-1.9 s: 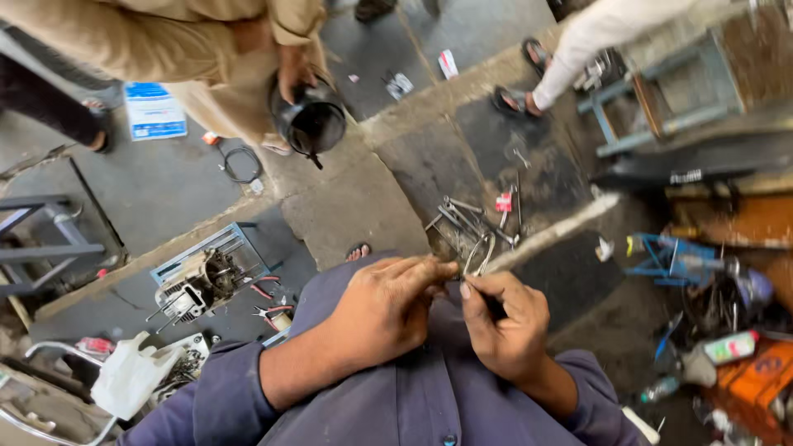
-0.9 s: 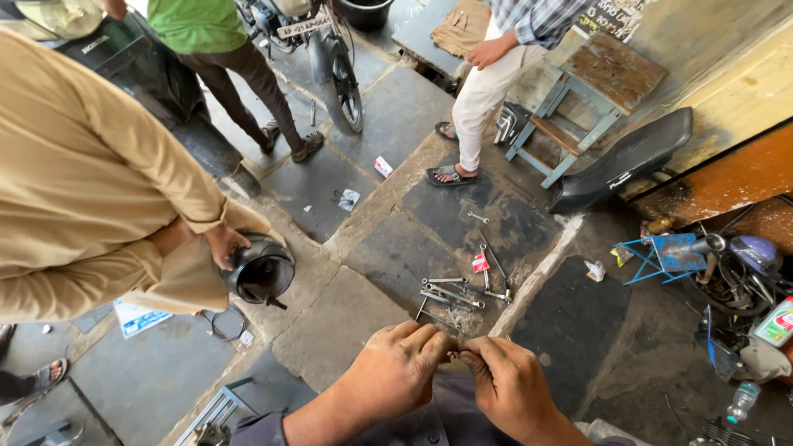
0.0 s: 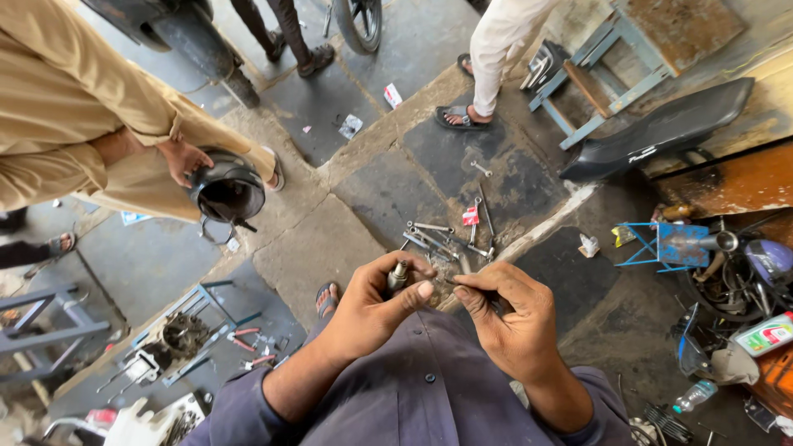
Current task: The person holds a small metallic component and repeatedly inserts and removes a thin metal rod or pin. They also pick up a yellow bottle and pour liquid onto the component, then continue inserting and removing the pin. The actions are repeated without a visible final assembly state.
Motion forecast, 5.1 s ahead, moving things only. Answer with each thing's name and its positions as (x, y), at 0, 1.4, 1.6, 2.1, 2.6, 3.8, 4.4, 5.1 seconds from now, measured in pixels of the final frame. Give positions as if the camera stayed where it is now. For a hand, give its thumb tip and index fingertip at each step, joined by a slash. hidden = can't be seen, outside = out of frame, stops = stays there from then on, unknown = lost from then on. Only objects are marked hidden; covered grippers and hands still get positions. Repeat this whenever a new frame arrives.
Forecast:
metal spark plug: (398, 276) (373, 233) (355, 236) (346, 252) (333, 279) (360, 288) (364, 275) (370, 297)
thin looped metal wire: (449, 281) (447, 292) (431, 282) (417, 289) hidden (406, 309) (392, 276) (389, 294)
left hand: (426, 288)/(431, 274) (403, 242)/(412, 244) (385, 246)/(397, 247) (373, 267)/(384, 267) (360, 297)/(374, 292) (347, 297)/(369, 280) (367, 285)/(369, 255) (357, 300)/(371, 279)
right hand: (458, 286)/(458, 274) (459, 247)/(445, 244) (444, 249)/(436, 251) (436, 264)/(428, 265) (440, 274)/(428, 278) (415, 284)/(407, 273) (397, 275)/(401, 264) (398, 296)/(397, 291)

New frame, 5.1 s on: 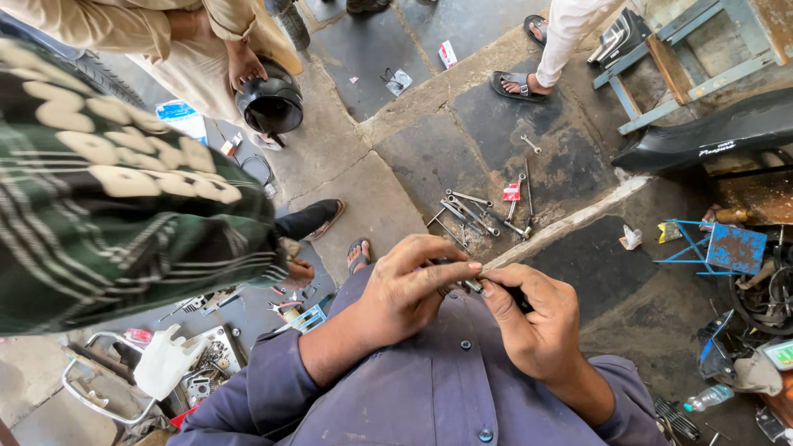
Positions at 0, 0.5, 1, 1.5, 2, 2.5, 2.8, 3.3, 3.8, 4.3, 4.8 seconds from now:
metal spark plug: (465, 282) (457, 283) (456, 313) (473, 291) (480, 275) (487, 258) (482, 252) hidden hidden hidden (456, 279)
thin looped metal wire: (481, 281) (476, 286) (496, 283) (488, 296) hidden hidden hidden hidden hidden hidden (490, 280)
left hand: (445, 282)/(475, 267) (439, 281)/(469, 261) (417, 315)/(466, 307) (447, 296)/(482, 274) (465, 273)/(502, 246) (471, 273)/(494, 246) (471, 270)/(491, 239) (458, 253)/(451, 250) (472, 261)/(459, 254) (476, 259)/(462, 255) (469, 264)/(452, 294)
right hand: (491, 285)/(489, 279) (491, 294)/(489, 289) (480, 326)/(480, 322) (495, 306)/(490, 302) (529, 270)/(519, 262) (521, 262)/(514, 255) (516, 250)/(505, 249) (500, 249)/(483, 245) (509, 257)/(490, 253) (502, 262)/(483, 263) (503, 281)/(495, 273)

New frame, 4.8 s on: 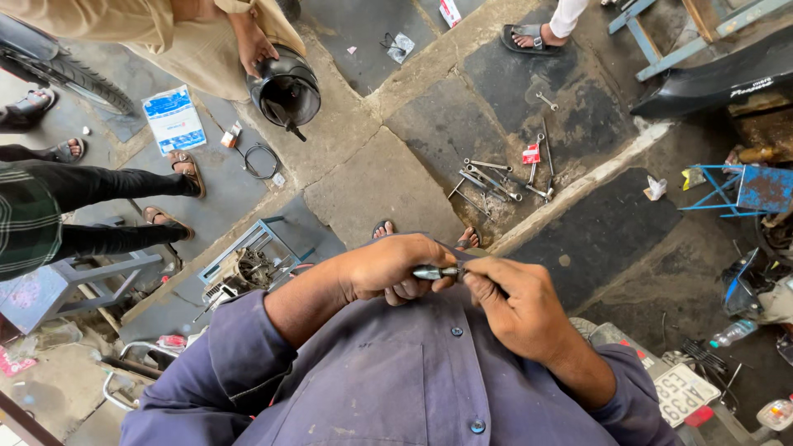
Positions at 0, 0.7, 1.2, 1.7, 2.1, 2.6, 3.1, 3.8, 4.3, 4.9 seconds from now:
metal spark plug: (434, 273) (453, 263) hidden hidden hidden (389, 248) (511, 251) (633, 253) (732, 282) outside
thin looped metal wire: (462, 271) (472, 263) (459, 275) (457, 265) (456, 258) (455, 251) (494, 244) (652, 268) (756, 291) outside
left hand: (444, 258)/(431, 287) (451, 249)/(453, 276) (446, 270)/(438, 277) (452, 264)/(440, 268) (458, 270)/(472, 246) (383, 264)/(396, 237) (487, 327)/(484, 330) (641, 227)/(641, 249) (747, 280)/(726, 287) outside
right hand: (473, 272)/(466, 265) (476, 273)/(480, 265) (469, 282)/(470, 277) (488, 270)/(488, 261) (474, 211)/(478, 204) (467, 227)/(467, 221) (521, 243)/(505, 238) outside outside outside

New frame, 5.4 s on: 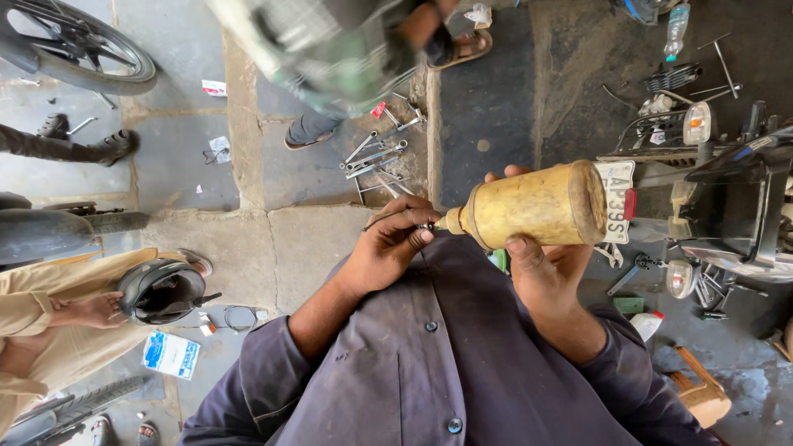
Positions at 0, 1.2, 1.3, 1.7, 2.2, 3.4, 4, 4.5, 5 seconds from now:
metal spark plug: (424, 227) (407, 234) (412, 235) (420, 242) (383, 281) (158, 397) outside outside (120, 436)
thin looped metal wire: (387, 216) (403, 210) (409, 208) (390, 221) (340, 258) outside outside (141, 433) (145, 427)
yellow squeeze bottle: (533, 207) (703, 219) (714, 228) (738, 213) stops
left hand: (432, 237)/(441, 222) (415, 244)/(423, 220) (420, 246)/(429, 224) (428, 249)/(437, 230) (389, 290)/(392, 264) (170, 402)/(173, 375) outside/(130, 429) outside/(123, 429) outside/(146, 415)
right hand: (512, 238)/(556, 175) (714, 237)/(777, 217) (726, 244)/(783, 230) (682, 186)/(731, 152) (341, 272)/(333, 265) outside outside/(148, 442) outside/(133, 435) (157, 432)/(160, 416)

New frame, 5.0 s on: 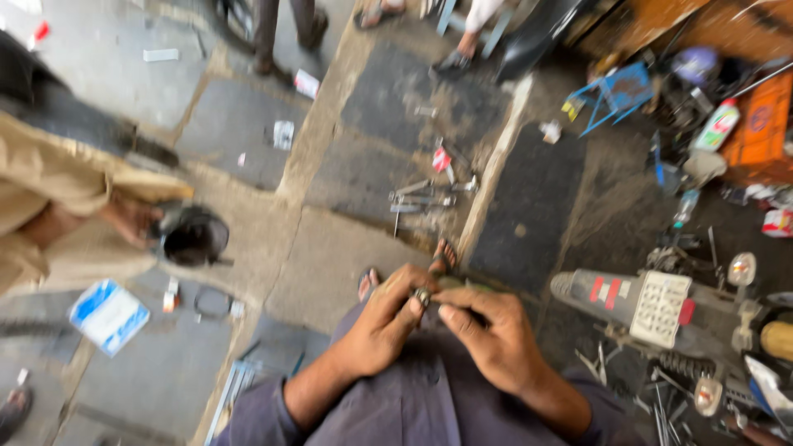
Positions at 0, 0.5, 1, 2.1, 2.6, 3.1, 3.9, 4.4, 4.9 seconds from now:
metal spark plug: (421, 297) (448, 280) (445, 275) (452, 286) (461, 288) (454, 298) (455, 298) (434, 298) (436, 304)
thin looped metal wire: (473, 292) (499, 284) (474, 273) (483, 269) (478, 276) (513, 276) (556, 290) (452, 300) (502, 269)
left hand: (422, 299)/(438, 290) (445, 283)/(464, 277) (446, 287)/(446, 268) (451, 296)/(460, 275) (447, 297)/(462, 271) (449, 311)/(454, 290) (446, 314)/(453, 293) (433, 313)/(434, 297) (439, 318)/(437, 303)
right hand: (446, 309)/(438, 299) (527, 279)/(515, 276) (490, 285)/(485, 278) (474, 292)/(473, 283) (477, 294)/(473, 295) (476, 296)/(474, 289) (471, 309)/(474, 301) (451, 310)/(459, 310) (455, 309)/(457, 304)

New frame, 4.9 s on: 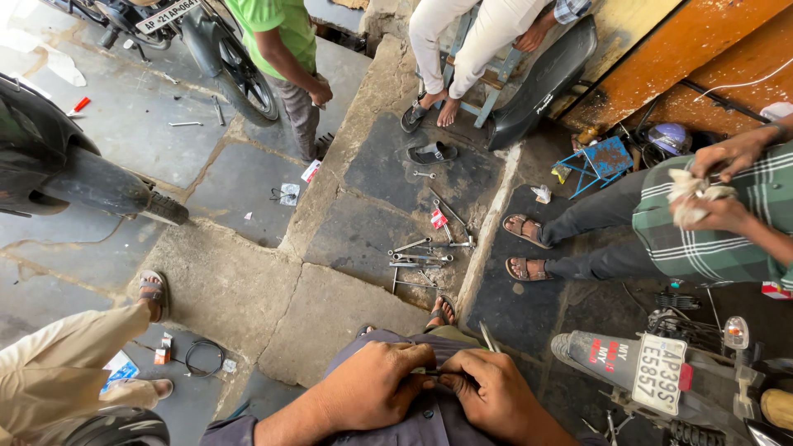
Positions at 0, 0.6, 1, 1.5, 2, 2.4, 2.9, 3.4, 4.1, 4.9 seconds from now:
metal spark plug: (425, 372) (436, 366) (509, 317) hidden hidden hidden (635, 213) (644, 220) (610, 241) (586, 254)
thin looped metal wire: (487, 338) (479, 339) (533, 293) (602, 250) (669, 207) (670, 200) (670, 191) (658, 199) (598, 228) (619, 208)
left hand: (427, 387)/(426, 371) (435, 381)/(430, 364) (504, 329)/(499, 313) (591, 269)/(592, 249) (623, 247)/(613, 255) (591, 258)/(590, 236) (650, 218)/(639, 208) (649, 221)/(648, 209) (581, 252)/(607, 225) (569, 270)/(585, 245)
right hand: (444, 377)/(445, 372) (457, 374)/(451, 366) (515, 326)/(508, 321) (590, 267)/(578, 265) (619, 255)/(618, 249) (616, 250)/(608, 248) (669, 217)/(666, 211) (666, 220)/(660, 215) (616, 247)/(612, 250) (607, 252)/(595, 250)

